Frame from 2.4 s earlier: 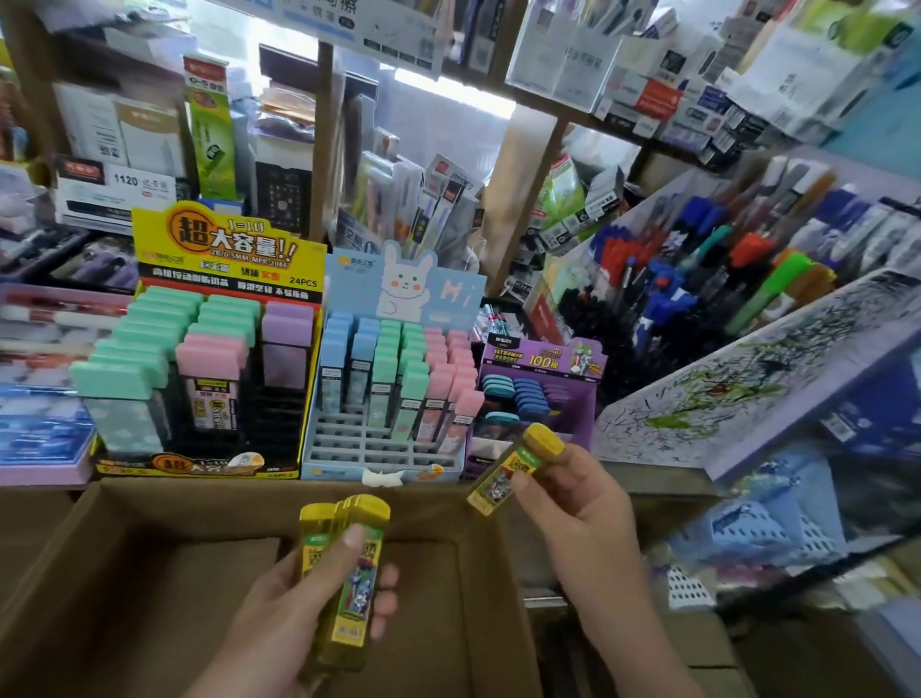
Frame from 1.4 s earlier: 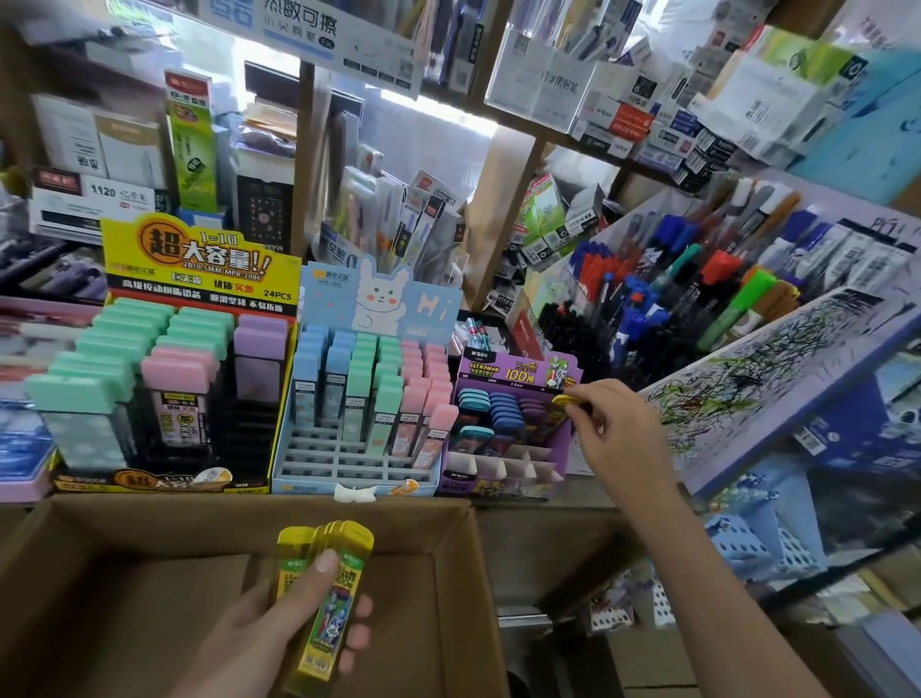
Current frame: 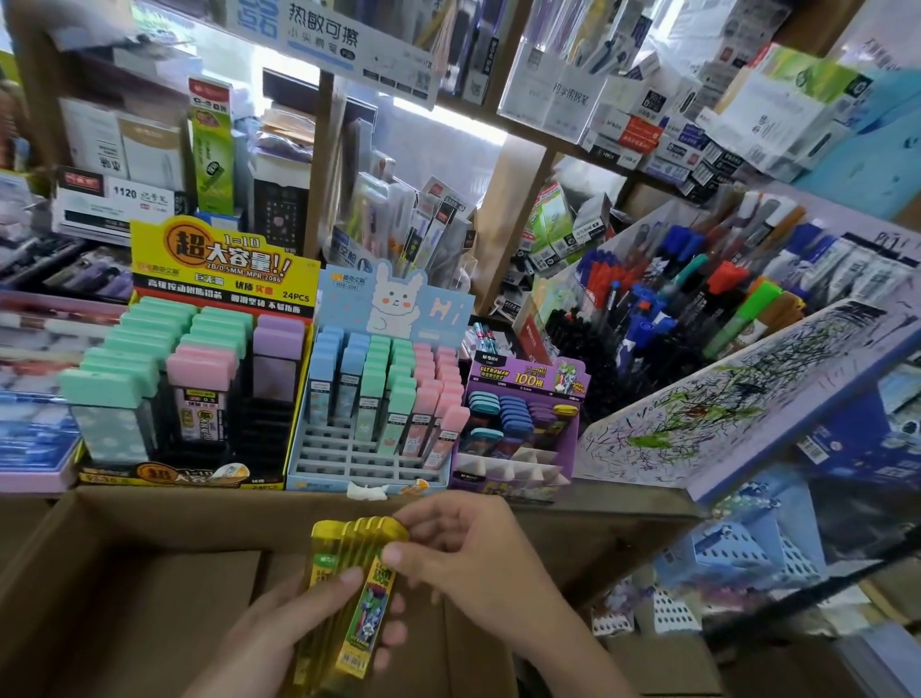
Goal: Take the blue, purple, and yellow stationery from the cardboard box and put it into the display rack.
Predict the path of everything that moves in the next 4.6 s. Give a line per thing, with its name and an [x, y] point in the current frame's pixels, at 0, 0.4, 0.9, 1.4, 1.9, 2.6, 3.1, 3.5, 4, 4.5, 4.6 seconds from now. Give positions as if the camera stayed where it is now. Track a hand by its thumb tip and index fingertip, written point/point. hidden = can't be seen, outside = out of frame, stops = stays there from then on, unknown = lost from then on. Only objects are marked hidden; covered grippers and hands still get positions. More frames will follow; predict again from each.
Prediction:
yellow pencil lead case: [371, 602] [492, 497] [578, 416] [558, 419] [559, 420] [559, 420] [559, 420] hidden hidden hidden hidden
yellow pencil lead case: hidden [356, 596] [354, 598] [363, 594] [372, 589] [387, 596] [568, 452] [579, 415] [558, 430] stops
bunch of yellow pencil lead cases: [337, 604] [322, 604] [321, 605] [327, 599] [334, 594] [337, 597] [314, 595] [314, 598] stops
left hand: [370, 598]/[399, 614] [361, 587]/[378, 591] [358, 592]/[373, 595] unknown
right hand: [388, 545]/[397, 525] [519, 479]/[518, 463] [598, 410]/[594, 394] [571, 423]/[570, 413] [535, 450]/[529, 435] [398, 553]/[414, 537] [583, 442]/[579, 427] [596, 412]/[594, 391] [579, 429]/[575, 410] [486, 472]/[479, 455] [450, 492]/[441, 481]

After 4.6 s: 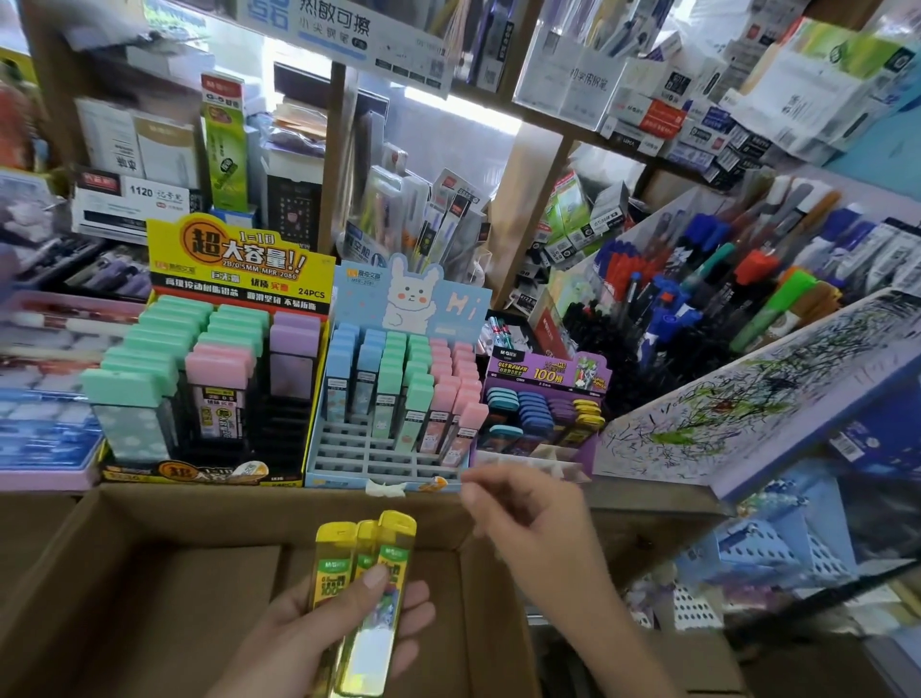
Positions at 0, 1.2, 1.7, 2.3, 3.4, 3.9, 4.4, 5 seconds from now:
yellow pencil lead case: [380, 604] hidden hidden [583, 429] [583, 429] hidden hidden hidden
yellow pencil lead case: hidden hidden hidden [382, 603] hidden hidden [585, 449] [585, 449]
yellow pencil lead case: hidden hidden hidden hidden hidden hidden [349, 613] [371, 613]

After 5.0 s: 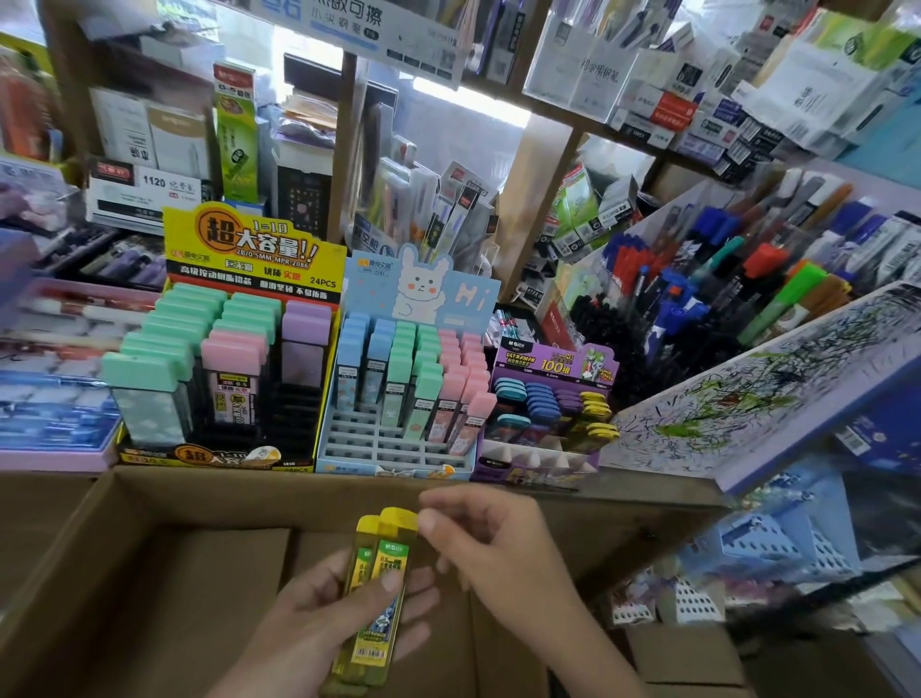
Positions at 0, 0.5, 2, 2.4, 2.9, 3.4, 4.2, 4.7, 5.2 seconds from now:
yellow pencil lead case: [381, 593] [484, 525] [594, 433] [594, 433] [594, 433] hidden hidden hidden hidden
bunch of yellow pencil lead cases: [357, 590] [358, 599] [362, 603] [381, 564] [482, 474] hidden hidden hidden hidden
left hand: [401, 597]/[414, 558] [386, 573]/[413, 580] [388, 575]/[406, 568] [403, 549]/[402, 534] [504, 466]/[503, 458] unknown
right hand: [424, 518]/[420, 501] [506, 495]/[503, 483] [593, 464]/[602, 448] [442, 567]/[445, 553] [412, 658]/[424, 627] unknown

